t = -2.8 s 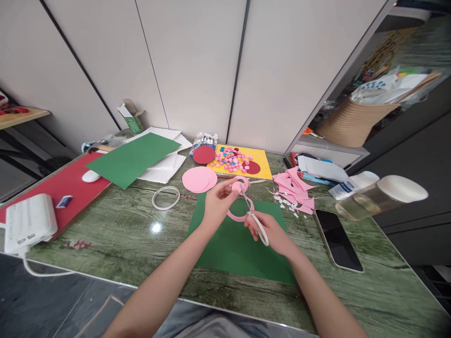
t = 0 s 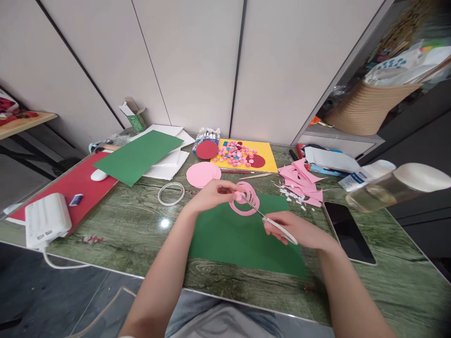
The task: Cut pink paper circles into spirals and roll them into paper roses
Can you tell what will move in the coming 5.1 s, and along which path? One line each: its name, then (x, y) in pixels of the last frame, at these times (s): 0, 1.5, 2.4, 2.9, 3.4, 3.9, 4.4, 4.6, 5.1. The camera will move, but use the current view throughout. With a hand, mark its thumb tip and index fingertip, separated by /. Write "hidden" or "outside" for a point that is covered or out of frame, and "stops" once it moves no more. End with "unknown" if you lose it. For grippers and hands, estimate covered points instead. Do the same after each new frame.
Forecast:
pink paper spiral: (245, 198) (252, 197) (255, 198) (254, 199) (255, 199) (253, 201) (260, 198) (261, 208) (260, 207)
white-handled scissors: (270, 222) (305, 197) stops
left hand: (239, 197)/(246, 191) (253, 198)/(251, 186) (243, 200)/(253, 187) (247, 197)/(256, 194) (246, 196)/(247, 190) (252, 197)/(252, 194) (254, 211)/(262, 212) (258, 214)/(264, 216) (258, 202)/(260, 202)
right hand: (265, 225)/(273, 237) (259, 199)/(258, 200) (263, 198)/(267, 192) (265, 198)/(263, 198) (267, 197)/(265, 196) (267, 196)/(265, 196) (272, 193)/(271, 195) (265, 196)/(266, 198) (267, 198)/(264, 197)

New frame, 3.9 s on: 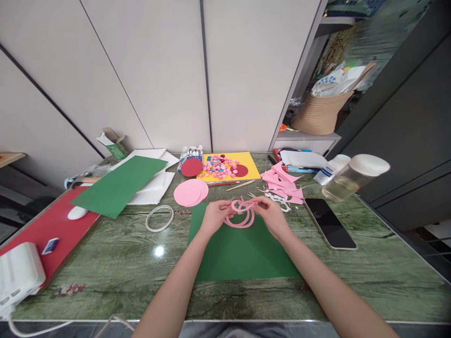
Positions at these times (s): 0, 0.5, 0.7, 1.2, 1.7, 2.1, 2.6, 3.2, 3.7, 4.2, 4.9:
pink paper spiral: (240, 211) (246, 207) (248, 216) (247, 216) (244, 216) (243, 216) (246, 219) (249, 216) (249, 216) (254, 206) (245, 210)
left hand: (238, 207)/(238, 204) (243, 221)/(250, 220) (247, 223)/(253, 224) (243, 211)/(245, 211) (234, 203)/(237, 204) (235, 203)/(240, 204) (242, 212)/(243, 203) (247, 218)/(246, 207) (244, 211)/(244, 207) (257, 235)/(261, 242) (242, 209)/(243, 200)
right hand: (251, 204)/(250, 204) (255, 201)/(255, 203) (250, 205)/(251, 206) (252, 206)/(250, 206) (249, 210)/(245, 211) (251, 209)/(248, 211) (252, 202)/(245, 200) (253, 206)/(250, 200) (251, 214)/(250, 208) (262, 197)/(263, 195) (255, 205)/(256, 199)

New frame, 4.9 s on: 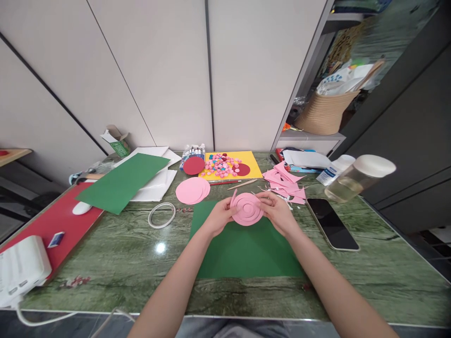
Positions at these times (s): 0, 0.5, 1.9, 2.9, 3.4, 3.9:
pink paper spiral: (247, 208) (246, 220) (237, 224) stops
roll of white double-sided tape: (162, 215) (162, 215) (162, 215) (184, 199) (215, 196) (227, 206)
left hand: (244, 208)/(245, 198) (240, 213)/(247, 207) (188, 215)/(191, 207) (189, 208)/(190, 206) (221, 208)/(220, 205) (233, 224)/(236, 219)
right hand: (257, 203)/(258, 197) (261, 194)/(248, 200) (230, 241)/(223, 220) (247, 263)/(231, 239) (246, 231)/(234, 220) (245, 218)/(238, 211)

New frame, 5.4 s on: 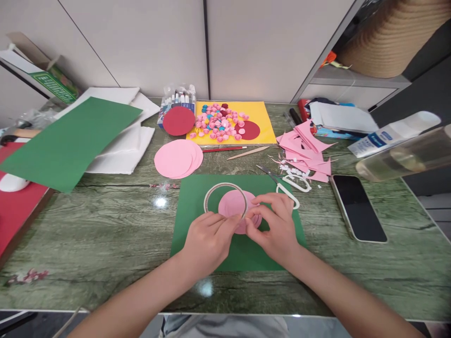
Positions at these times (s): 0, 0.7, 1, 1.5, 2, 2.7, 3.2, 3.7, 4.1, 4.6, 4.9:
roll of white double-sided tape: (225, 203) (176, 172) (156, 179) stops
small piece of white tape: hidden (258, 187) (251, 187) (231, 206) (229, 210) (267, 220) (243, 200) (240, 209) stops
left hand: (229, 226)/(242, 219) (189, 186)/(190, 178) (181, 188)/(181, 177) (231, 212)/(230, 216) (227, 215)/(226, 218) (230, 221)/(237, 211) (235, 235)/(242, 215) (241, 242)/(241, 222) (242, 243)/(241, 223) (242, 244)/(242, 224) (245, 245)/(242, 227)
right hand: (250, 214)/(251, 218) (271, 197)/(263, 189) (268, 211)/(254, 187) (251, 232)/(234, 207) (254, 213)/(247, 208) (273, 216)/(272, 219) (262, 210)/(249, 205) (255, 213)/(247, 210) (254, 216)/(246, 212) stops

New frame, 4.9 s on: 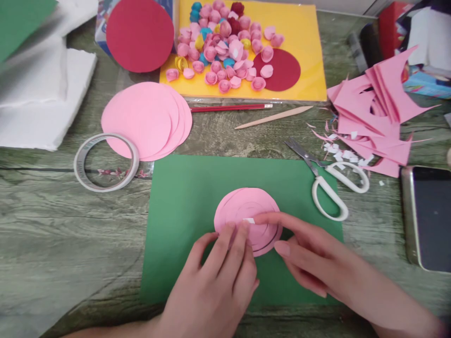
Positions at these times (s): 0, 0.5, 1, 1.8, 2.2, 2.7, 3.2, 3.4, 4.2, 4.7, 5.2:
pink paper spiral: (249, 221) (249, 221) (249, 221) (249, 221) (249, 221) (250, 228) (248, 224) (246, 226) (241, 234) (238, 244) (236, 248)
white-handled scissors: (328, 178) (328, 178) (328, 178) (328, 178) (328, 178) (328, 178) (328, 178) (328, 178) (345, 190) (337, 232) (325, 241)
small piece of white tape: (249, 221) (249, 221) (249, 221) (249, 221) (249, 221) (247, 227) (250, 229) (253, 229) (243, 237) (240, 249) (240, 252)
left hand: (255, 278)/(252, 246) (260, 276)/(254, 248) (251, 268)/(255, 243) (248, 271)/(252, 254) (235, 238)/(238, 238) (229, 218)/(226, 215) (239, 218)/(235, 198) (236, 224)/(237, 204) (237, 221)/(234, 204) (241, 227)/(234, 226) (239, 231)/(236, 235)
right hand: (272, 242)/(256, 218) (284, 269)/(256, 231) (282, 251)/(255, 223) (275, 245)/(254, 230) (285, 253)/(255, 228) (281, 251)/(253, 225) (270, 235)/(255, 226) (274, 231)/(266, 222) (345, 197)/(347, 188) (330, 255)/(334, 237) (320, 261)/(332, 249)

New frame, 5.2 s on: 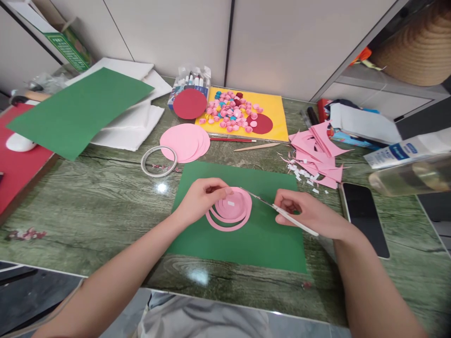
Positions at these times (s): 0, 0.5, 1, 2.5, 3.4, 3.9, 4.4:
left hand: (231, 190)/(230, 198) (232, 193)/(230, 200) (232, 193)/(230, 201) (231, 194)/(231, 201) (232, 197)/(233, 204) stops

